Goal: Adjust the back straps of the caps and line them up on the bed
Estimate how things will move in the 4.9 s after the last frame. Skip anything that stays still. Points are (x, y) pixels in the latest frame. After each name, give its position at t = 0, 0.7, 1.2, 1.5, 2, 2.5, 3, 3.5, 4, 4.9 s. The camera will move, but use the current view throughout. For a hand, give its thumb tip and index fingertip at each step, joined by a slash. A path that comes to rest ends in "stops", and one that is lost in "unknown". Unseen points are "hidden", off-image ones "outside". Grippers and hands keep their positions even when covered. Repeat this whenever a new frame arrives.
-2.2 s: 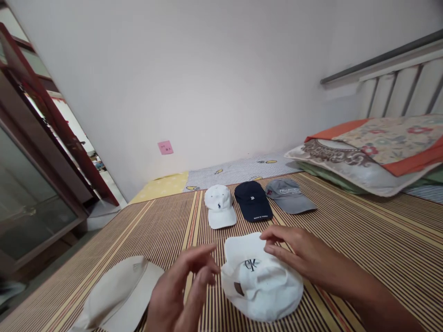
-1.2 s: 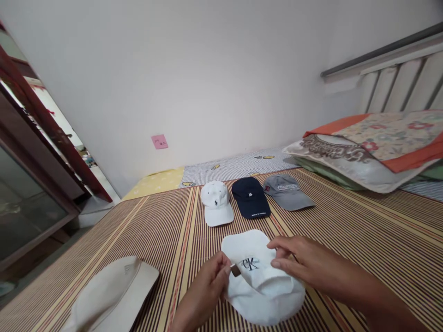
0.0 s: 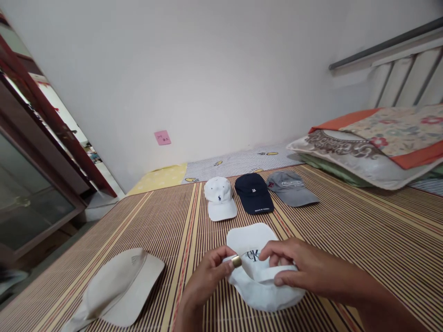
left hand: (238, 260)/(238, 266) (239, 267)/(239, 268) (239, 266)/(240, 270) (239, 267)/(240, 271) (243, 268)/(244, 273) (245, 267)/(244, 272) stops
right hand: (280, 282)/(261, 267) (272, 260)/(265, 258) (261, 257)/(264, 260) (260, 256)/(259, 261) (270, 254)/(267, 261) (265, 257)/(272, 272) (264, 250)/(269, 264) (257, 262)/(265, 275) (258, 264)/(266, 275) (260, 267)/(270, 278)

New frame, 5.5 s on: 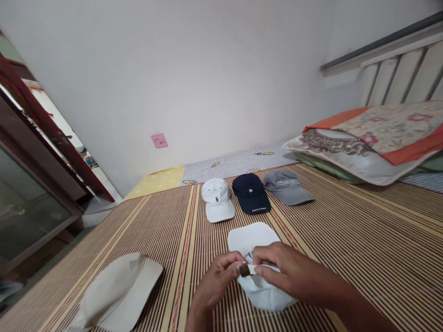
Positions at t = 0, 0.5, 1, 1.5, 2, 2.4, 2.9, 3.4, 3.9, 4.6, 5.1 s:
left hand: (244, 262)/(243, 276) (244, 263)/(242, 276) (247, 262)/(244, 275) (247, 265)/(244, 276) (246, 264)/(245, 277) (248, 264)/(246, 277) (249, 264)/(246, 276) (251, 264)/(248, 278) (253, 264)/(246, 276) (254, 277)/(253, 267) (247, 264)/(243, 268)
right hand: (258, 269)/(265, 278) (263, 280)/(259, 273) (264, 272)/(274, 284) (274, 257)/(268, 258) (279, 267)/(282, 274) (273, 275)/(277, 282) (281, 257)/(276, 259) (267, 274)/(268, 280) (266, 271)/(271, 279) (266, 265)/(276, 276) (290, 278)/(281, 266)

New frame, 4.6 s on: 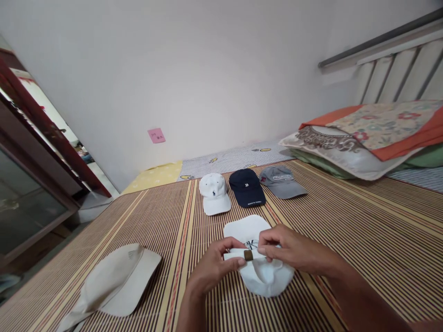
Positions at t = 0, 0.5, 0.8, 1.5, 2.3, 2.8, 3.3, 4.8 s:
left hand: (247, 262)/(246, 254) (241, 251)/(237, 255) (242, 252)/(237, 256) (240, 251)/(238, 254) (241, 248)/(234, 251) (251, 251)/(248, 246) (250, 253)/(248, 248) (250, 251)/(246, 243)
right hand: (258, 252)/(267, 261) (279, 263)/(272, 253) (267, 259)/(273, 263) (270, 242)/(261, 232) (261, 258)/(246, 250) (262, 249)/(252, 250) (260, 248)/(261, 255) (256, 245)/(259, 250)

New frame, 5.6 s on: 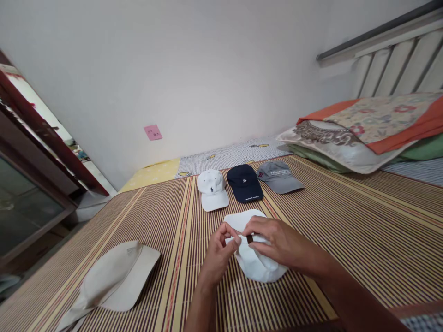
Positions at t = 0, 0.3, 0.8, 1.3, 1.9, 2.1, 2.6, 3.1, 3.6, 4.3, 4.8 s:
left hand: (242, 235)/(235, 240) (243, 234)/(238, 235) (251, 245)/(244, 244) (246, 243)/(239, 246) (238, 247)/(230, 258) (237, 247)/(229, 259) (237, 253)/(231, 259) (234, 251)/(230, 257) (226, 239)/(226, 248) (228, 246)/(232, 246) (228, 239)/(231, 239)
right hand: (251, 245)/(241, 241) (251, 238)/(246, 239) (254, 236)/(252, 242) (259, 236)/(260, 244) (270, 239)/(270, 242) (271, 235)/(273, 240) (275, 232)/(271, 233) (276, 233)/(280, 240) (273, 229)/(269, 230) (282, 234)/(271, 235) (271, 234)/(271, 236)

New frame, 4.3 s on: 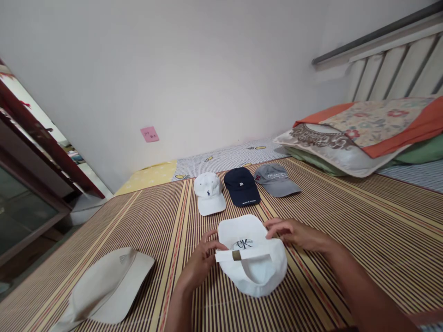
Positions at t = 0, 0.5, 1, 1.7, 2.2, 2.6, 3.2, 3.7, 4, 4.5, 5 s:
white CK baseball cap: (251, 256) (249, 256) (246, 241) (256, 256) (259, 256) (260, 256) (261, 256) (254, 256) (254, 257) (258, 256) (257, 253)
left hand: (224, 254)/(228, 253) (223, 247)/(227, 246) (213, 242)/(218, 229) (212, 232)/(230, 222) (211, 229)/(236, 221) (204, 234)/(242, 224) (213, 225)/(244, 218) (207, 225)/(241, 218) (206, 227)/(237, 217) (211, 230)/(250, 224) (213, 232)/(240, 220)
right hand: (279, 241)/(268, 241) (268, 241)/(268, 243) (274, 227)/(260, 216) (267, 210)/(246, 212) (277, 201)/(247, 205) (271, 201)/(245, 205) (273, 202)/(244, 207) (267, 200)/(241, 203) (273, 205)/(244, 206) (268, 202)/(245, 204) (290, 203)/(252, 203)

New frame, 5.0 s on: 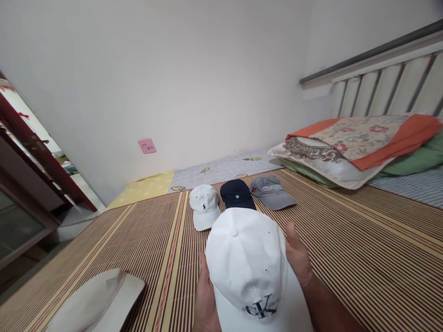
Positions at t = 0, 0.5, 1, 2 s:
white CK baseball cap: (253, 275) (257, 275) (244, 275) (266, 271)
left hand: (208, 251)/(236, 237) (211, 247)/(235, 238) (203, 246)/(228, 239) (221, 248)/(234, 236)
right hand: (285, 219)/(248, 219) (269, 216)/(246, 218) (257, 226)/(235, 228) (287, 243)/(277, 233)

